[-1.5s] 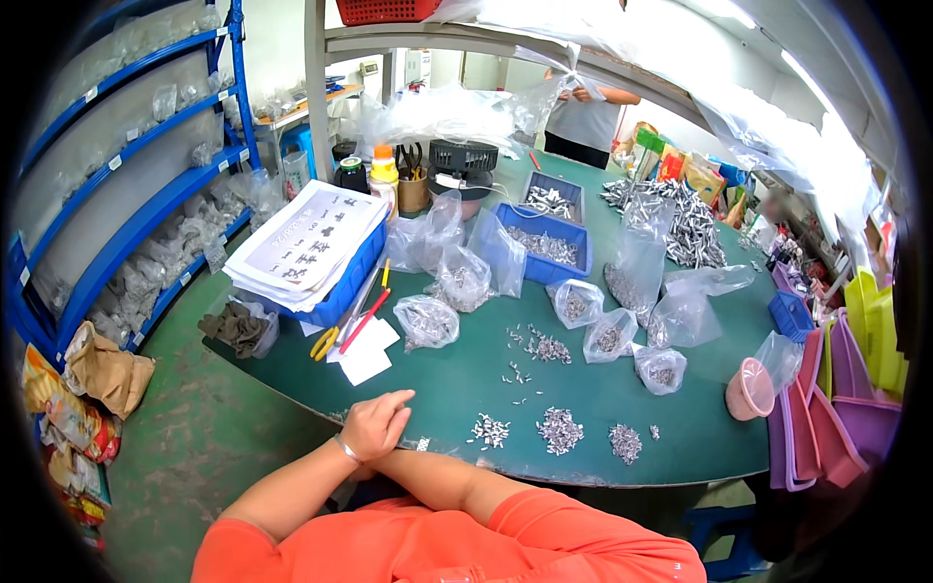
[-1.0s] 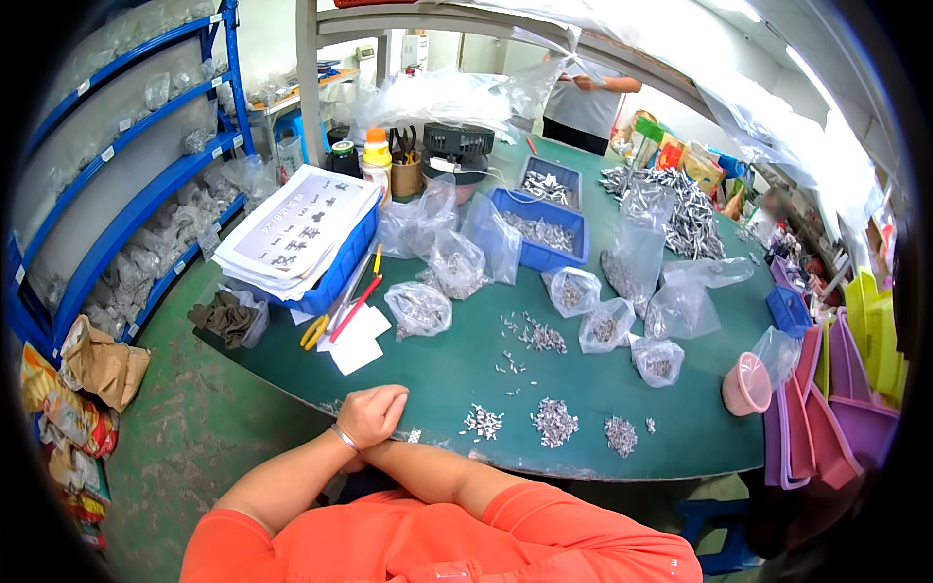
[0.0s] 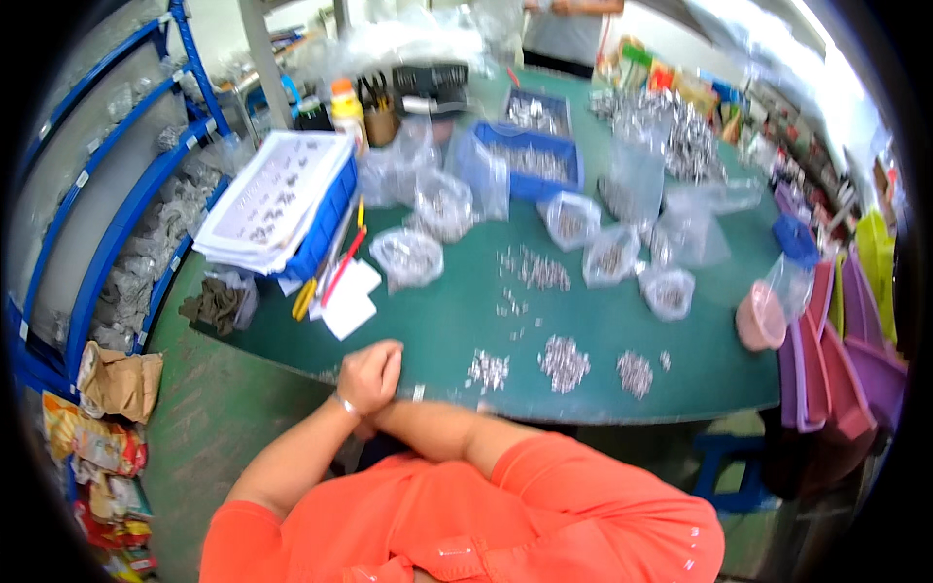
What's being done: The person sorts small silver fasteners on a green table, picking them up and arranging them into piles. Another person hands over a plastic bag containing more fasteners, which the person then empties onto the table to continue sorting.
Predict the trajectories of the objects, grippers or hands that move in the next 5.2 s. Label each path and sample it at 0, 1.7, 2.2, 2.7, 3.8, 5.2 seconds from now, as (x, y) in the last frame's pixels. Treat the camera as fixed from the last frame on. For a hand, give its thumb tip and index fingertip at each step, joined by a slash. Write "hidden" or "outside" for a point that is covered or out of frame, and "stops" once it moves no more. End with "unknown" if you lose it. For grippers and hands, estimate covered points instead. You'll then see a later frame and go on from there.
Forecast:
right hand: (356, 430)/(362, 429) (540, 313)/(535, 302) (525, 311)/(518, 298) (522, 297)/(517, 286) (525, 300)/(524, 292) (519, 306)/(520, 299)

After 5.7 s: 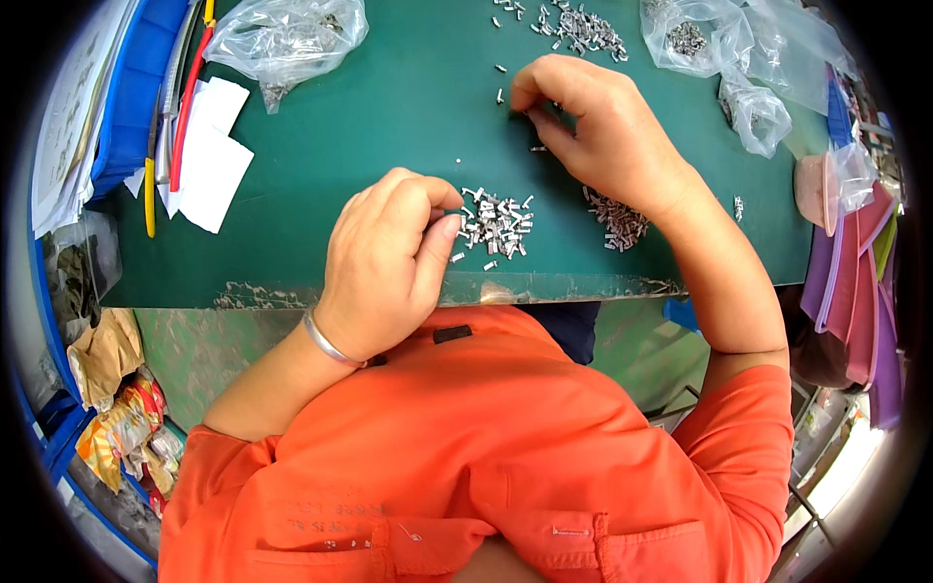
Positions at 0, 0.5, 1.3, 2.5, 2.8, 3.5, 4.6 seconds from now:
small silver fastener: (515, 114) (523, 114) (720, 217) hidden hidden hidden hidden
small bent silver fastener: (552, 142) (552, 142) (552, 142) (535, 150) (541, 155) hidden hidden
left hand: (445, 215)/(447, 204) (440, 218)/(446, 205) (425, 226)/(428, 206) (438, 227)/(439, 207) (438, 229)/(443, 209) (438, 226)/(439, 206) (432, 224)/(435, 203)
right hand: (541, 108)/(529, 95) (548, 113)/(546, 96) (721, 226)/(729, 218) (553, 162)/(544, 139) (555, 160)/(551, 136) (613, 145)/(614, 131) (665, 163)/(669, 147)

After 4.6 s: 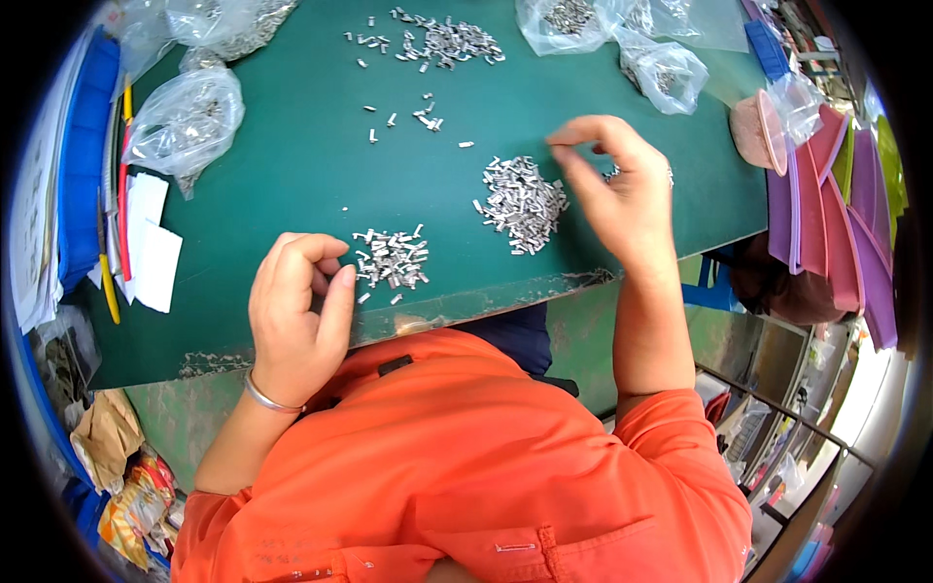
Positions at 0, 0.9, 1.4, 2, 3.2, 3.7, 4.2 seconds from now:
right hand: (567, 152)/(565, 135) (467, 127)/(443, 118) (448, 129)/(445, 112) (458, 126)/(456, 109) (398, 178)/(383, 167) (286, 354)/(272, 357) (276, 389)/(266, 384)

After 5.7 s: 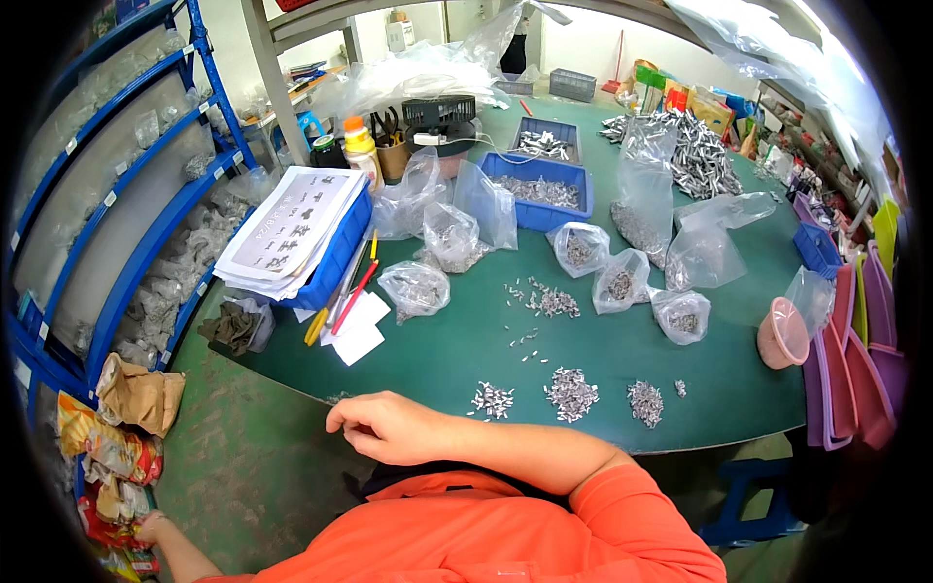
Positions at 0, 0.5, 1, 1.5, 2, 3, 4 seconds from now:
small silver fastener: (544, 360) (544, 360) (544, 360) (544, 360) (544, 360) (574, 368) hidden
left hand: (129, 528)/(130, 508) (384, 471)/(384, 466) (394, 472)/(393, 466) (371, 463)/(371, 458) (361, 433)/(362, 427) (447, 384)/(445, 388) (453, 391)/(449, 393)
right hand: (348, 435)/(335, 427) (308, 477)/(302, 465) (301, 450)/(320, 457) (240, 537)/(244, 511) (309, 540)/(329, 529) (583, 370)/(585, 358) (548, 359)/(542, 349)

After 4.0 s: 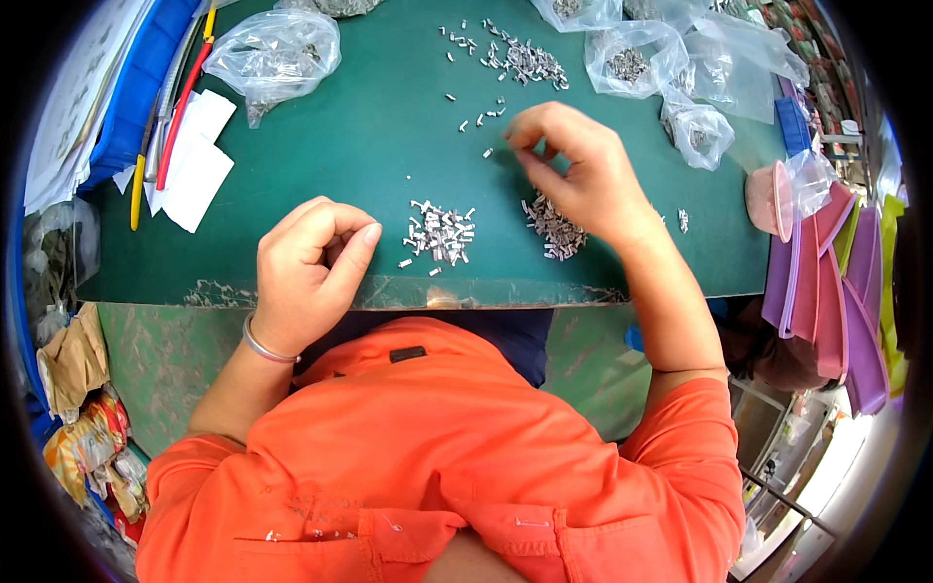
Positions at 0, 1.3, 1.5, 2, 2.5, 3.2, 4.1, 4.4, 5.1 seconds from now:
small silver fastener: hidden hidden hidden hidden hidden hidden hidden (521, 116) (435, 199)
left hand: (373, 230)/(367, 233) (378, 234)/(372, 237) (376, 235)/(373, 238) (377, 234)/(372, 237) (377, 234)/(372, 240) (376, 238)/(371, 238) (374, 236)/(368, 237) (375, 237)/(369, 237) (435, 240)/(430, 202)
right hand: (527, 159)/(522, 144) (525, 121)/(521, 101) (516, 139)/(510, 123) (474, 111)/(463, 99) (491, 106)/(478, 96) (570, 152)/(558, 142) (527, 120)/(514, 98) (542, 114)/(537, 96) (446, 204)/(448, 185)

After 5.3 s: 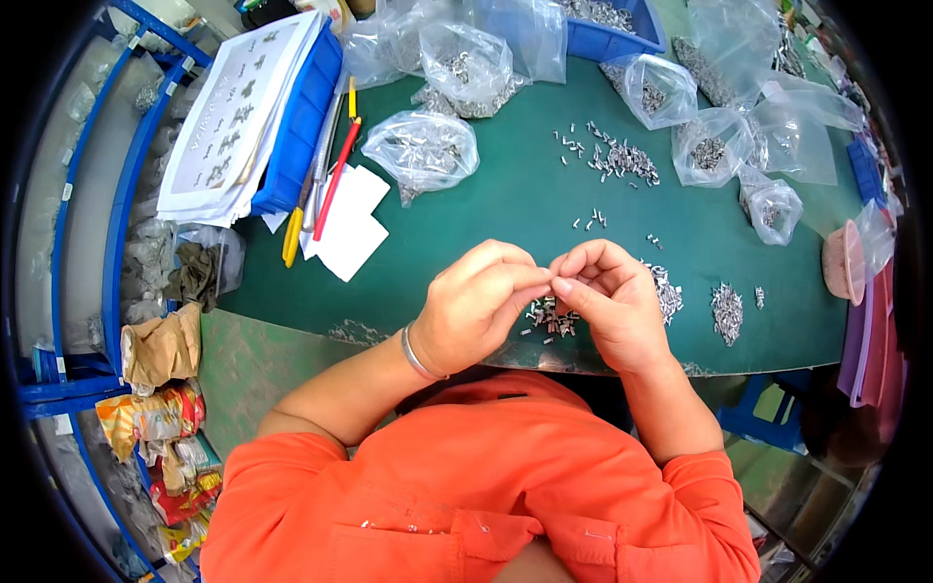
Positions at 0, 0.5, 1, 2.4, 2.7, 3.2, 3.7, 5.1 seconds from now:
small silver fastener: (553, 277) (445, 51) hidden hidden hidden hidden hidden hidden
small silver fastener: hidden hidden hidden (625, 214) (589, 15) hidden hidden hidden
left hand: (536, 285)/(542, 270) (441, 50)/(442, 46) (579, 216)/(593, 210) (614, 211)/(619, 201) (588, 18)/(581, 14) (603, 83)/(600, 78) (553, 219)/(561, 210) (536, 219)/(535, 212)
right hand: (559, 279)/(562, 267) (669, 255)/(669, 247) (626, 230)/(613, 212) (635, 220)/(640, 211) (644, 215)/(640, 207) (609, 246)/(588, 216) (612, 226)/(608, 208) (604, 230)/(600, 219)

